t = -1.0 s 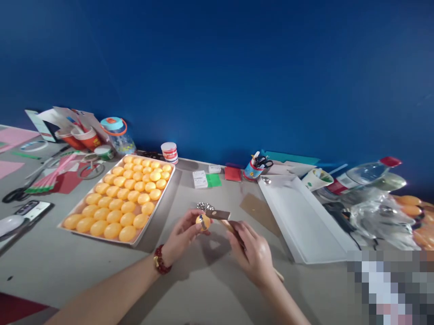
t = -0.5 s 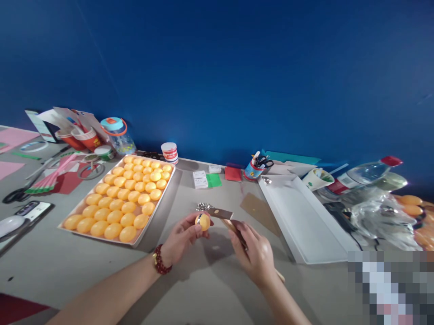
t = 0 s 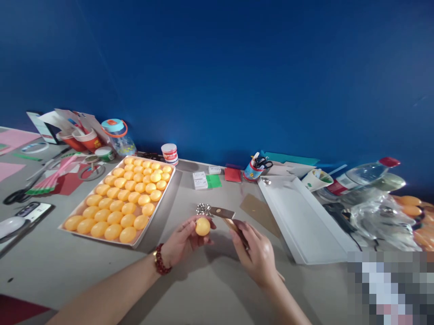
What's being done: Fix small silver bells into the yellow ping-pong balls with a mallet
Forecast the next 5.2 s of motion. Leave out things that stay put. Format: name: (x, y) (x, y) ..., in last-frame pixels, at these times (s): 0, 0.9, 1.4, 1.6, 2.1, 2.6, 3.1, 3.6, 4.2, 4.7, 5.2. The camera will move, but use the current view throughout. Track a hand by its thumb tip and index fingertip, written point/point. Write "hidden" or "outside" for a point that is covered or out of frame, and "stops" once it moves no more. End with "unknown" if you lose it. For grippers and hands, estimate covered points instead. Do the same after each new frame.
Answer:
yellow ping-pong ball with silver studs: (203, 227) (201, 221) (198, 217) (198, 219) (200, 220) (200, 220) (201, 221) (203, 223) (200, 221) (199, 220) (197, 217)
wooden-handled hammer: (248, 246) (247, 246) (243, 248) (243, 247) (244, 248) (245, 248) (244, 248) (244, 247) (245, 247) (244, 248) (265, 235)
left hand: (233, 223)/(247, 222) (235, 222)/(238, 214) (238, 224)/(240, 208) (239, 226)/(240, 208) (240, 228)/(242, 212) (238, 229)/(240, 209) (238, 230)/(240, 210) (239, 231)/(242, 210) (239, 227)/(242, 214) (239, 225)/(242, 214) (234, 218)/(236, 213)
right hand: (274, 234)/(269, 226) (273, 235)/(269, 228) (268, 238)/(263, 230) (267, 238)/(262, 231) (268, 236)/(263, 229) (268, 236)/(263, 229) (268, 236)/(263, 230) (268, 236)/(262, 228) (268, 236)/(262, 230) (266, 238)/(261, 230) (285, 217)/(285, 213)

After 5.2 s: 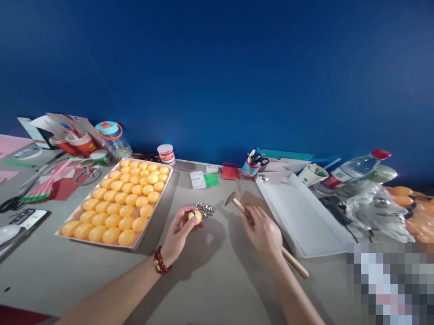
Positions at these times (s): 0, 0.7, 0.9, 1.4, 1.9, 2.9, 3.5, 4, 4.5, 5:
yellow ping-pong ball with silver studs: (195, 218) (196, 218) (197, 218) (197, 219) (197, 218) (198, 219) (198, 218) (198, 218) (198, 217) (202, 229)
wooden-handled hammer: (264, 233) (273, 238) (273, 237) (263, 236) (272, 237) (265, 236) (264, 238) (262, 241) stops
brown cardboard sheet: (256, 206) (256, 206) (256, 206) (254, 206) (249, 205) (235, 203) (228, 203) stops
left hand: (232, 218)/(234, 212) (233, 218)/(237, 212) (235, 219)/(238, 214) (235, 220)/(238, 214) (235, 219)/(238, 214) (235, 220)/(239, 215) (236, 220)/(238, 215) (235, 219)/(238, 214) (236, 219)/(239, 214) (243, 238)/(245, 224)
right hand: (284, 215)/(283, 211) (295, 215)/(294, 213) (292, 217)/(291, 215) (284, 216)/(283, 212) (294, 215)/(295, 213) (285, 215)/(286, 215) (283, 218)/(282, 216) (309, 214)/(309, 205) (307, 214)/(307, 206) (252, 235)/(246, 225)

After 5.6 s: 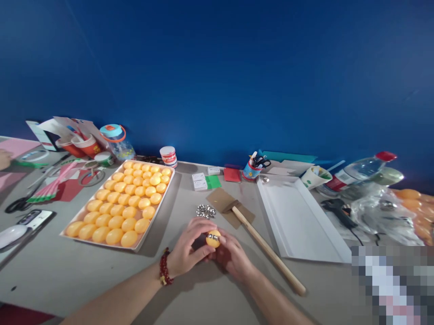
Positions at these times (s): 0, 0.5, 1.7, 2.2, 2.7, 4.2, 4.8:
left hand: (250, 250)/(255, 233) (252, 253)/(257, 234) (254, 253)/(257, 237) (250, 250)/(256, 234) (247, 242)/(257, 233) (248, 244)/(252, 228) (250, 246)/(255, 229)

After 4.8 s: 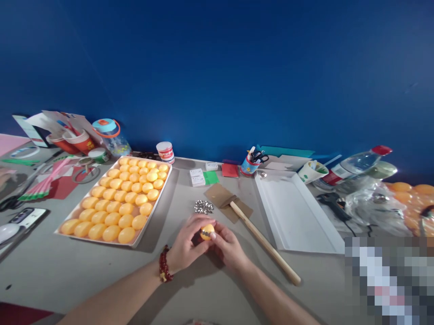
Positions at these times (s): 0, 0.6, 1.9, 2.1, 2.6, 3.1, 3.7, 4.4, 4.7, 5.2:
yellow ping-pong ball with silver studs: (207, 232) (210, 233) (207, 231) (207, 231) (194, 213) (196, 218) (202, 225) (204, 227) stops
small silver bell: hidden hidden hidden hidden hidden hidden (213, 222) (215, 222) (217, 224) (212, 231)
left hand: (248, 241)/(253, 224) (251, 243)/(254, 225) (249, 242)/(253, 224) (249, 240)/(251, 225) (236, 220)/(235, 208) (235, 223)/(239, 211) (238, 228)/(242, 218) (239, 230)/(244, 219) stops
right hand: (250, 235)/(244, 229) (251, 236)/(243, 229) (251, 231)/(242, 232) (251, 231)/(241, 235) (256, 223)/(252, 216) (253, 216)/(249, 217) (255, 222)/(256, 225) (256, 222)/(257, 225) (257, 222)/(258, 227) (252, 228)/(253, 233)

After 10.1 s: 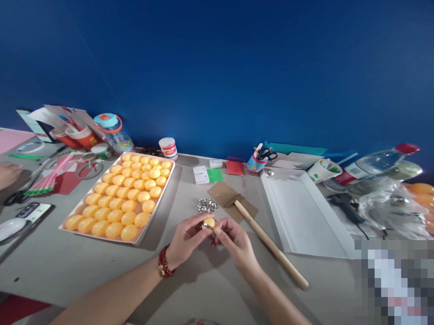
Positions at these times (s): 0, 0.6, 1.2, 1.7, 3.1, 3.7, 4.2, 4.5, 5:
yellow ping-pong ball with silver studs: (210, 224) (210, 224) (210, 225) (203, 218) (198, 218) (197, 219) (197, 218) (197, 218) (195, 215)
wooden-handled hammer: (267, 240) (267, 240) (267, 240) (267, 240) (248, 244) (246, 244) (246, 244) (245, 243) (256, 242)
left hand: (247, 230)/(251, 219) (247, 231)/(251, 218) (247, 232)/(251, 218) (243, 225)/(244, 210) (240, 219)/(240, 209) (241, 220)/(240, 210) (240, 219)/(239, 209) (241, 219)/(240, 209) (238, 220)/(239, 206)
right hand: (255, 229)/(255, 235) (255, 229)/(256, 235) (256, 229)/(257, 236) (277, 216)/(277, 212) (269, 228)/(262, 217) (268, 229)/(261, 218) (268, 230)/(260, 218) (267, 230)/(259, 218) (280, 223)/(277, 212)

